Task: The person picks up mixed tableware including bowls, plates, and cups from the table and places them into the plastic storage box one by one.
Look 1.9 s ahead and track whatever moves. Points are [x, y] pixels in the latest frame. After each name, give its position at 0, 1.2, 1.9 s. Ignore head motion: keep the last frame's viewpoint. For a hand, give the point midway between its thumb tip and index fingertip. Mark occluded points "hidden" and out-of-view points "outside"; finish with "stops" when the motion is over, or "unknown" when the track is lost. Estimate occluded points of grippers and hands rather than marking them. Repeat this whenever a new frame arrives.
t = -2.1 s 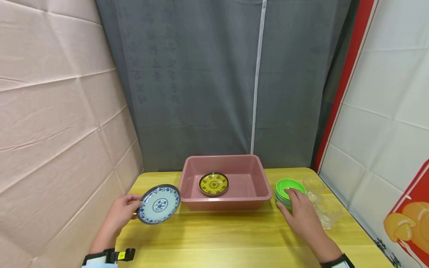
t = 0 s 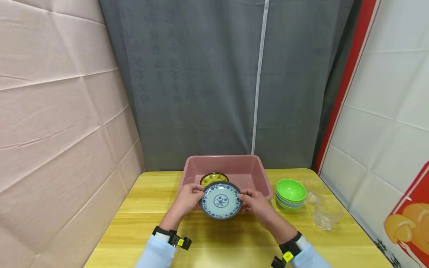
blue and white patterned plate: [221, 201] [227, 195] [227, 179]
left hand: [204, 194] [172, 190] [164, 199]
right hand: [238, 197] [242, 193] [241, 179]

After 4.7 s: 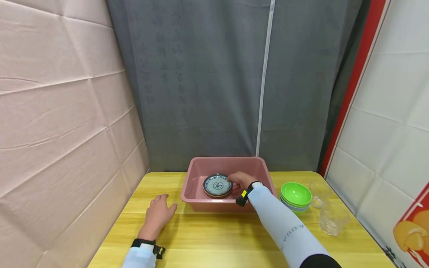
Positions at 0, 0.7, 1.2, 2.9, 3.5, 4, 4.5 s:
clear plastic cup: [334, 219] [334, 219] [334, 219] [334, 219] [327, 219] [322, 219] [298, 220]
right hand: [228, 183] [231, 183] [259, 182] unknown

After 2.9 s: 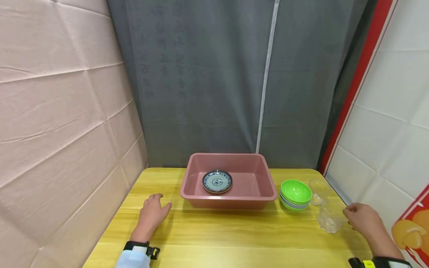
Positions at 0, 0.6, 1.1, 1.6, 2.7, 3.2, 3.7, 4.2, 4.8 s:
clear plastic cup: [332, 217] [326, 217] [321, 218] [298, 219] [243, 230] [238, 230] [238, 232] [236, 230] [236, 206]
left hand: [164, 202] [164, 201] [162, 199] [164, 200] [223, 217] [227, 223] [225, 226] [225, 223] [222, 200]

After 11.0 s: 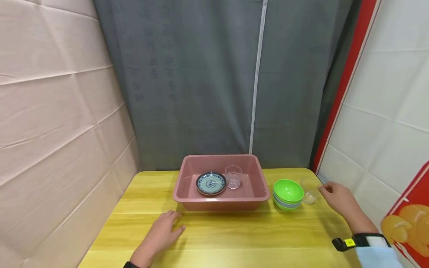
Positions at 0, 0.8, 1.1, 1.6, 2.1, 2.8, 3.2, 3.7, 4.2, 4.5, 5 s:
clear plastic cup: [311, 191] [311, 191] [310, 191] [314, 194] [319, 194] [297, 195] [275, 198] [253, 203] [237, 208] [232, 207] [227, 206]
left hand: [182, 224] [182, 226] [182, 226] [180, 226] [179, 225] [178, 224] [182, 219] [193, 211] [206, 203] [215, 198] [218, 201]
right hand: [322, 190] [323, 187] [322, 186] [328, 188] [333, 188] [306, 185] [283, 189] [258, 193] [244, 198] [238, 198] [234, 198]

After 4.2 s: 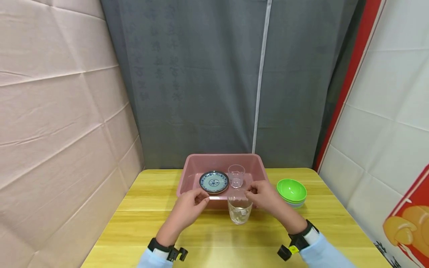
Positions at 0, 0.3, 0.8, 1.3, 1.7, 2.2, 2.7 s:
clear plastic cup: [239, 206] [234, 205] [230, 205] [229, 204] [225, 196] [226, 180] hidden
left hand: [209, 201] [218, 196] [221, 199] [219, 197] [213, 189] [212, 175] unknown
right hand: [246, 197] [241, 196] [237, 197] [237, 196] [245, 206] [250, 218] unknown

